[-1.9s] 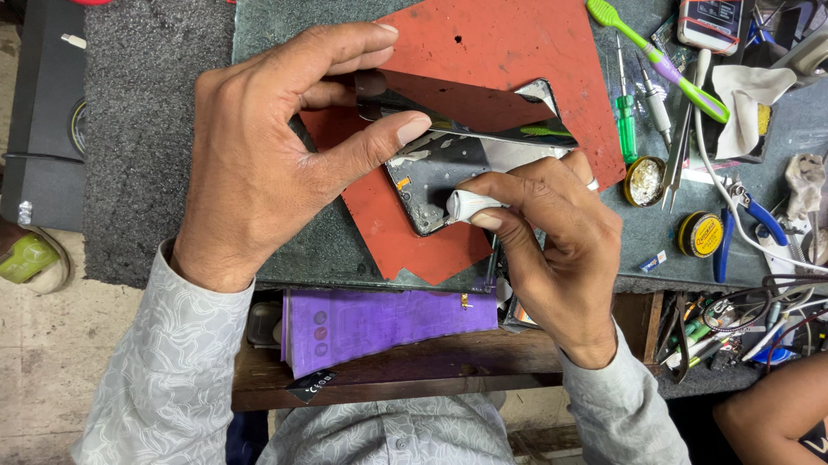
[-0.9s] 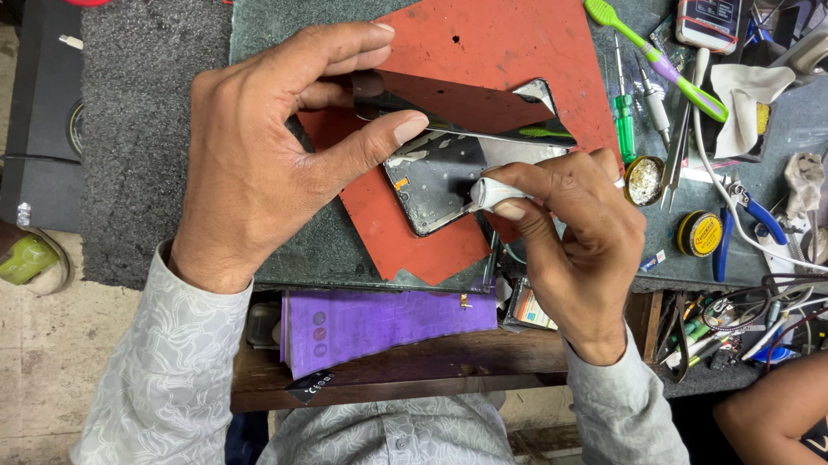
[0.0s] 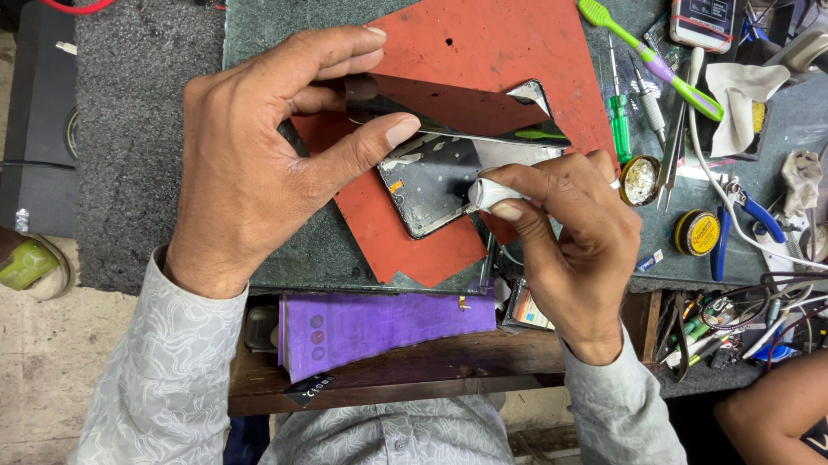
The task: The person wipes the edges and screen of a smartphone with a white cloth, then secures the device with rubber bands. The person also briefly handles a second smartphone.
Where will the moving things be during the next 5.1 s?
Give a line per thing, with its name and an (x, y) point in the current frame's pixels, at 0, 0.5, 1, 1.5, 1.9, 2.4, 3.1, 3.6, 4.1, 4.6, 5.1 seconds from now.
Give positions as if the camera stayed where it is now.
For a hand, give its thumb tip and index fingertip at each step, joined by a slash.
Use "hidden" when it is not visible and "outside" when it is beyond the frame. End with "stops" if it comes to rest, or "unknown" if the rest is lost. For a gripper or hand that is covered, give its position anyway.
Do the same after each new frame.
white glue tube: (493, 194) (502, 189) (510, 185) (521, 181) (535, 173) (547, 169) (546, 172) (563, 166) (568, 165) (576, 160) (584, 157)
right hand: (498, 198)/(499, 176) (508, 193)/(509, 173) (515, 188)/(517, 174) (529, 185)/(530, 167) (533, 178)/(537, 167) (541, 173)/(554, 161) (544, 179)/(552, 166) (556, 170)/(569, 161) (561, 173)/(574, 160) (566, 165)/(579, 153) (571, 162)/(585, 150)

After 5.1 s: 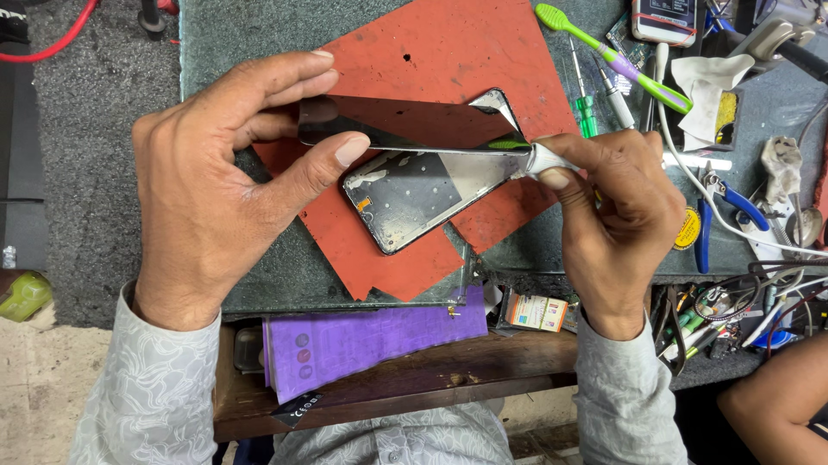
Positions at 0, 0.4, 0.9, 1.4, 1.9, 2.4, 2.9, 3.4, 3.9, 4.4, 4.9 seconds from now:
black phone screen panel: (413, 125) (413, 125) (412, 125) (429, 141) (424, 152) (413, 145) (408, 145) (412, 146) stops
white glue tube: (546, 160) (545, 162) (654, 100) (654, 100) (684, 66) (668, 77) (654, 91) (640, 113) (577, 117) (566, 121) (569, 120)
left hand: (362, 144)/(319, 66) (362, 146)/(319, 64) (358, 141)/(316, 57) (383, 191)/(344, 74) (381, 211)/(352, 111) (376, 209)/(334, 109) (373, 209)/(332, 111) (376, 210)/(335, 111) (380, 211)/(335, 114) stops
right hand: (537, 165)/(549, 153) (537, 168)/(548, 156) (652, 111)/(661, 82) (633, 138)/(613, 101) (681, 80)/(704, 37) (648, 87)/(660, 48) (649, 112)/(640, 61) (636, 123)/(641, 95) (569, 120)/(568, 106) (559, 120)/(558, 106) (563, 120)/(562, 104)

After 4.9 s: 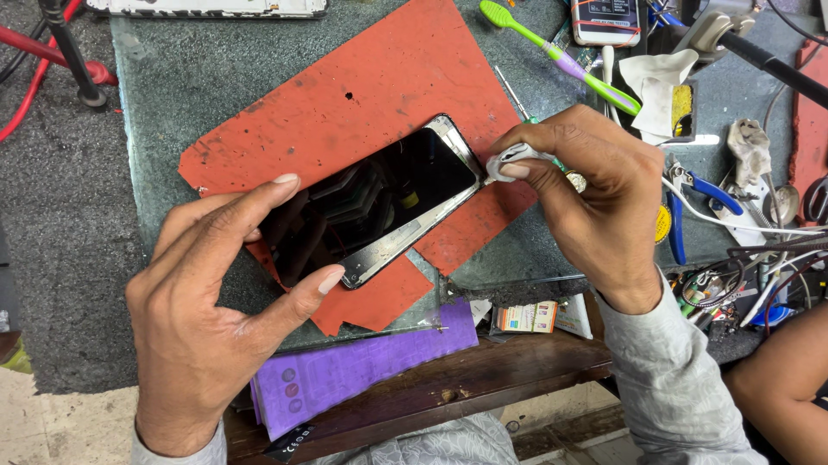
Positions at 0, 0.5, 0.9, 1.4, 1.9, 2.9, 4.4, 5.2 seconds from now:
black phone screen panel: (366, 205) (367, 205) (367, 206) (370, 209) (380, 212) (396, 223) (418, 218) hidden
red and black smartphone body: (400, 223) (400, 223) (400, 223) (400, 223) (400, 223) (394, 219) (409, 210) (421, 233)
white glue tube: (514, 160) (517, 158) (512, 162) (558, 120) (553, 79) stops
left hand: (337, 275)/(283, 191) (337, 274)/(284, 195) (338, 276)/(285, 193) (340, 275)/(285, 191) (360, 291)/(310, 191) (376, 294)/(324, 192) (415, 265)/(381, 196) (413, 268)/(402, 241)
right hand: (509, 159)/(504, 145) (514, 155)/(508, 143) (511, 159)/(505, 150) (547, 131)/(552, 88) (531, 141)/(501, 89) (491, 212)/(481, 178) (463, 226)/(511, 153) (476, 229)/(479, 211)

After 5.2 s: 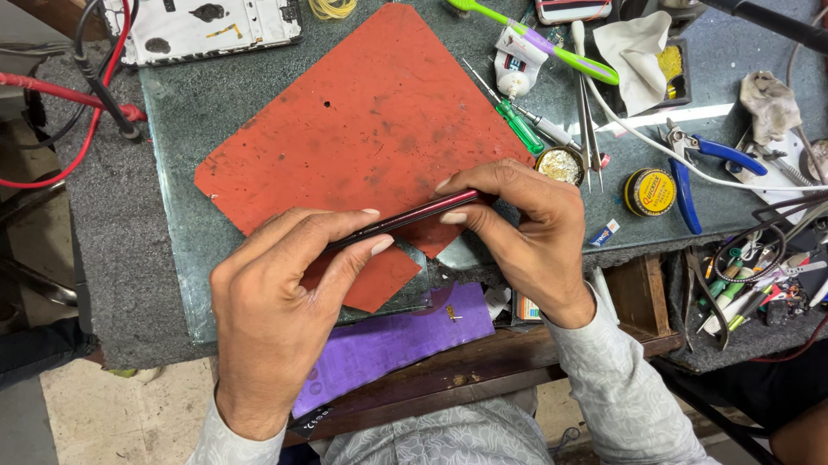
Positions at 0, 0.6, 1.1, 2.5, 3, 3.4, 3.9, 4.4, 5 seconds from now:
black phone screen panel: hidden hidden (389, 281) (372, 357) (380, 357) (383, 354) (418, 391) (420, 398) (423, 407)
red and black smartphone body: (404, 218) (380, 229) (382, 283) (367, 378) (374, 380) (379, 375) (413, 414) (427, 434) (422, 420)
left hand: (379, 241)/(366, 217) (346, 257)/(335, 228) (348, 286)/(345, 259) (351, 376)/(322, 319) (375, 384)/(360, 339) (388, 402)/(376, 355) (414, 420)/(408, 376) outside/(383, 421) (401, 444)/(396, 386)
right hand: (450, 209)/(451, 191) (460, 207)/(462, 194) (464, 279)/(424, 248) (444, 387)/(448, 334) (441, 390)/(475, 317) (427, 388)/(454, 324) (456, 368)/(455, 321) (506, 368)/(533, 337) (472, 356)/(473, 314)

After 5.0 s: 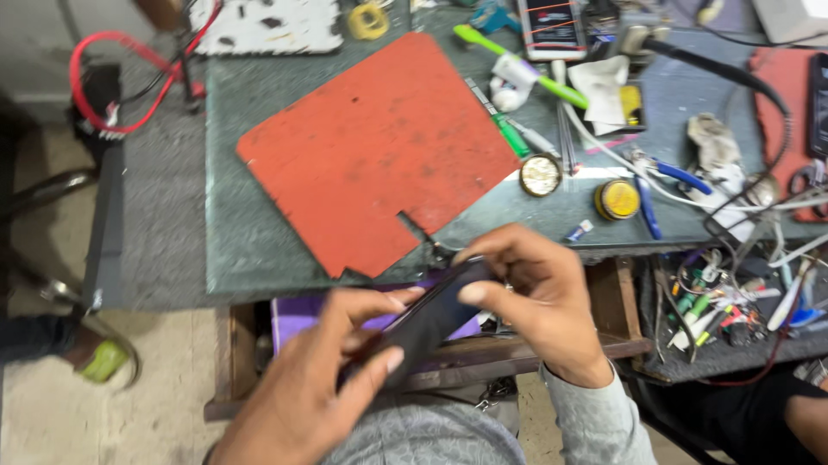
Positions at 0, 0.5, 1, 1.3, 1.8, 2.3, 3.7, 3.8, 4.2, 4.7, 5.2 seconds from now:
black phone screen panel: (420, 328) (385, 313) (320, 307) (308, 284) (353, 276) (318, 314) (155, 231) (169, 236) (228, 268) (291, 304) (345, 334)
red and black smartphone body: (420, 325) (385, 313) (320, 307) (308, 284) (353, 276) (321, 314) (157, 226) (172, 231) (276, 330) (386, 332) (344, 328)
yellow rubber band: hidden hidden outside (431, 52) (446, 161) (464, 284) (305, 269) (310, 279) (403, 282) (412, 314) (343, 314)
left hand: (399, 357)/(400, 305) (395, 350)/(399, 289) (349, 344)/(300, 275) (342, 321)/(277, 247) (374, 327)/(304, 214) (329, 367)/(243, 228) (229, 276)/outside (236, 282)/(24, 224) (337, 340)/(256, 345) (375, 368)/(416, 352) (302, 326)/(153, 232)
right hand: (465, 291)/(469, 256) (513, 8)/(513, 1) (414, 1)/outside (440, 30)/(439, 19) (419, 290)/(410, 270) (573, 226)/(573, 198) (547, 323)/(537, 341) (669, 344)/(585, 364) (594, 210)/(388, 215) (436, 376)/(405, 280) (465, 311)/(461, 302)

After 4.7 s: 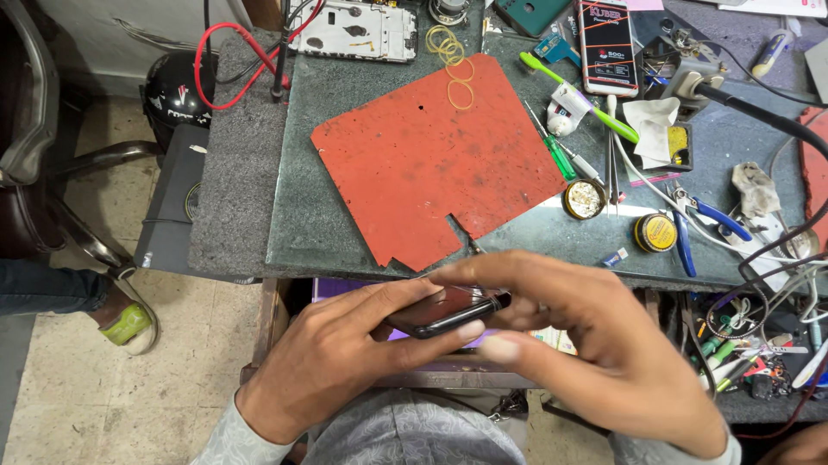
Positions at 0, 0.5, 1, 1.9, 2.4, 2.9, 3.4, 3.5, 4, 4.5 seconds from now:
black phone screen panel: (356, 275) (396, 312) (376, 285) (368, 279) (323, 272) hidden hidden hidden hidden hidden
red and black smartphone body: (442, 310) (396, 307) (372, 279) (370, 274) (322, 264) (377, 279) (359, 261) (367, 258) (362, 260) (346, 271)
yellow rubber band: (468, 297) (400, 292) (343, 287) (330, 287) (320, 285) (341, 256) (316, 247) (320, 243) (310, 242) hidden
yellow rubber band: (459, 94) (459, 94) (446, 94) (386, 275) (470, 283) (373, 260) (342, 233) (349, 234) (361, 234) (372, 265)
left hand: (420, 347)/(467, 332) (361, 299)/(243, 196) (392, 288)/(382, 262) (358, 265)/(340, 222) (266, 271)/(245, 242) (412, 338)/(417, 300) (414, 302)/(410, 278) (410, 301)/(409, 275) (404, 301)/(407, 277) (345, 281)/(322, 253)
right hand: (500, 343)/(463, 267) (506, 308)/(500, 300) (458, 89)/(461, 88) (492, 339)/(497, 302) (641, 271)/(565, 256) (515, 384)/(420, 285) (477, 328)/(409, 266) (481, 322)/(420, 263) (454, 288)/(460, 259) (512, 113)/(509, 101)

